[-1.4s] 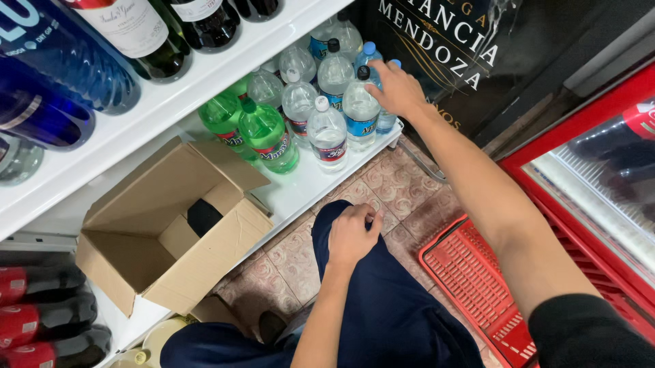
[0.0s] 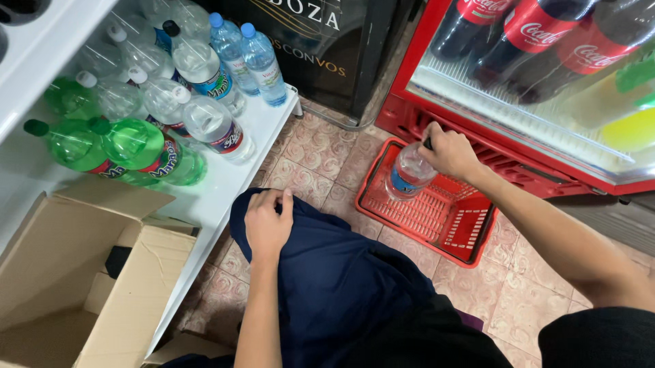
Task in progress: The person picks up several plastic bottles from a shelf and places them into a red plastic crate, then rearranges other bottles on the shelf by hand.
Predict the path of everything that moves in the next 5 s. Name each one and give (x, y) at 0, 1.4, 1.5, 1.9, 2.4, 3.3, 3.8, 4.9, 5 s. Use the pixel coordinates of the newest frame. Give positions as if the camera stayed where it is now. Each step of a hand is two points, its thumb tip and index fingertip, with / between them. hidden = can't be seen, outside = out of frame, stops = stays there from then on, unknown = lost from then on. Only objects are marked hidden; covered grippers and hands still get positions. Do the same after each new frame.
clear bottle, blue label, black cap: (411, 171) (393, 164) (399, 164) stops
clear bottle, purple label, white cap: (216, 127) (216, 127) (216, 127) (216, 127) (214, 131) (258, 130) (380, 172) (386, 194) (386, 193)
right hand: (419, 153)/(431, 146) (406, 153)/(421, 145) (397, 150)/(413, 137) (232, 122)/(248, 110) (187, 116)/(193, 91) (236, 107)/(272, 103) (379, 155)/(408, 154) (391, 195)/(409, 200) (390, 195)/(408, 199)

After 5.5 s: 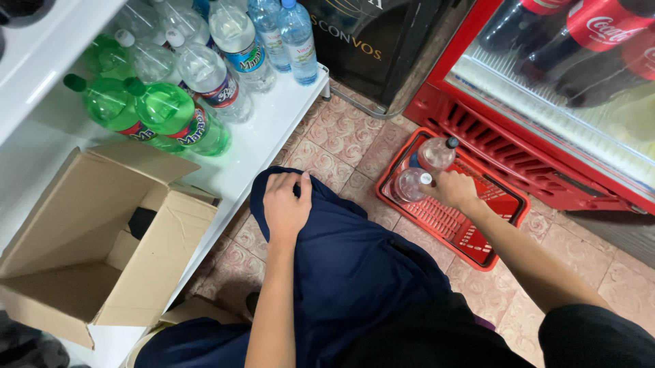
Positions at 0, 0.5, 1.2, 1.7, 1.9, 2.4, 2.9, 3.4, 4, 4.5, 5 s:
clear bottle, purple label, white cap: (213, 83) (213, 83) (216, 80) (233, 88) (247, 91) (346, 145) (443, 196) (479, 202) (465, 209) (446, 205) (441, 206)
left hand: (306, 179)/(306, 191) (304, 176)/(305, 183) (198, 46)/(164, 27) (225, 67)/(213, 57) (234, 73)/(221, 65) (354, 117)/(337, 101) (471, 200)/(484, 134) (375, 195)/(377, 194) (361, 195)/(364, 193) stops
right hand: (419, 193)/(435, 190) (351, 220)/(360, 235) (322, 228)/(334, 239) (326, 229)/(339, 241) (329, 225)/(345, 238) (340, 139)/(373, 121) (445, 193)/(459, 186) (505, 189)/(546, 210) (486, 208)/(511, 219) (458, 207)/(478, 216) (450, 210)/(468, 217)

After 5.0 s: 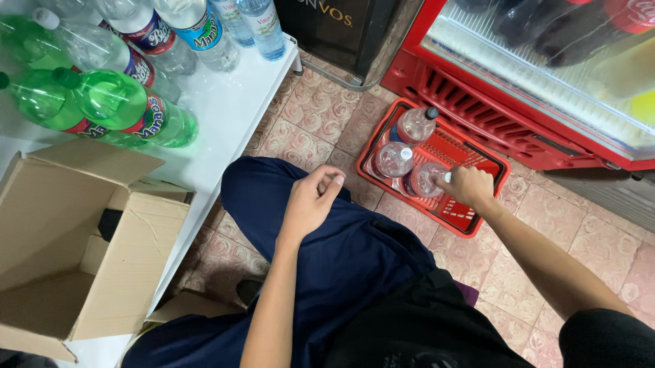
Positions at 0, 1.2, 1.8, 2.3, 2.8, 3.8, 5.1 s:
clear bottle, blue label, black cap: (199, 26) (199, 26) (199, 26) (199, 26) (192, 24) (203, 43) (496, 127)
left hand: (340, 185)/(342, 182) (340, 183)/(343, 181) (288, 173)/(285, 173) (283, 161)/(278, 170) (279, 155)/(275, 165) (284, 154)/(281, 166) (285, 166)/(283, 171)
right hand: (434, 186)/(452, 190) (430, 192)/(450, 195) (370, 146)/(381, 143) (219, 80)/(230, 82) outside (222, 18)/(207, 13) (527, 151)/(560, 110)

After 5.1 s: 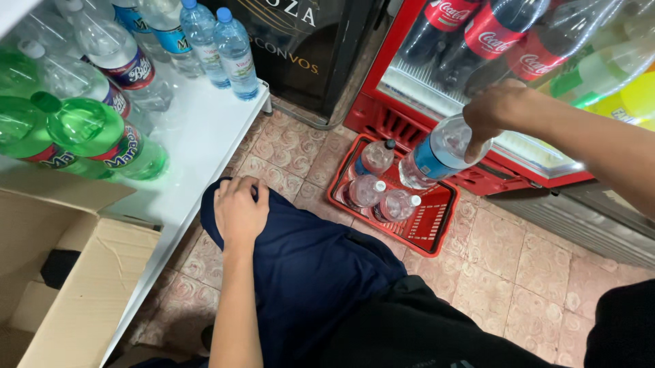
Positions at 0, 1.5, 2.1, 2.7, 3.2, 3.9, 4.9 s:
clear bottle, blue label, black cap: (441, 152) (403, 177) (408, 173) stops
left hand: (262, 188)/(260, 195) (260, 187)/(259, 198) (259, 187)/(257, 197) (255, 189)/(255, 199) (255, 189)/(252, 197) (250, 183)/(248, 197) (248, 173)/(247, 191)
right hand: (467, 168)/(486, 137) (402, 179)/(426, 185) (366, 189)/(381, 184) (360, 193)/(365, 181) (357, 175)/(367, 173) (255, 140)/(262, 145) (95, 37)/(101, 37)

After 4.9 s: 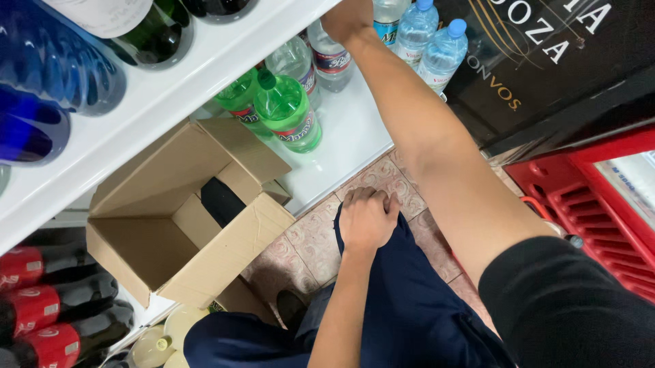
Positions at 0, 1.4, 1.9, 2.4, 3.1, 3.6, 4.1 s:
clear bottle, purple label, white cap: (332, 53) (556, 251) outside outside (574, 345) (571, 344) (580, 353)
left hand: (394, 202)/(384, 217) (385, 211)/(378, 213) (390, 220)/(374, 224) (388, 221)/(368, 225) (385, 223)/(367, 227) (385, 222)/(367, 226) (391, 224)/(373, 227)
right hand: (321, 19)/(324, 19) (617, 192)/(633, 192) outside outside (582, 349)/(601, 354) (575, 348)/(596, 351) (602, 327)/(611, 334)

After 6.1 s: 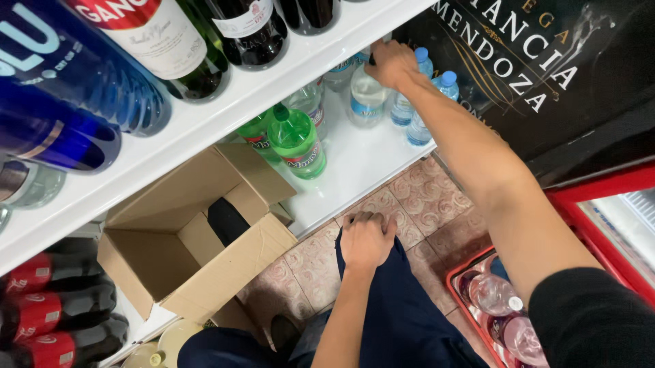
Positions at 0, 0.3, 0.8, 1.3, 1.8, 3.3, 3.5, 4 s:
clear bottle, blue label, black cap: (367, 95) (365, 136) (364, 147) (393, 161) (554, 266) outside outside (608, 367)
left hand: (397, 221)/(382, 238) (395, 224)/(383, 241) (399, 224)/(388, 241) (390, 232)/(382, 241) (387, 246)/(381, 249) (373, 252)/(366, 255) stops
right hand: (366, 68)/(379, 66) (355, 105)/(373, 91) (356, 126)/(384, 110) (393, 132)/(420, 141) (600, 216)/outside outside outside outside

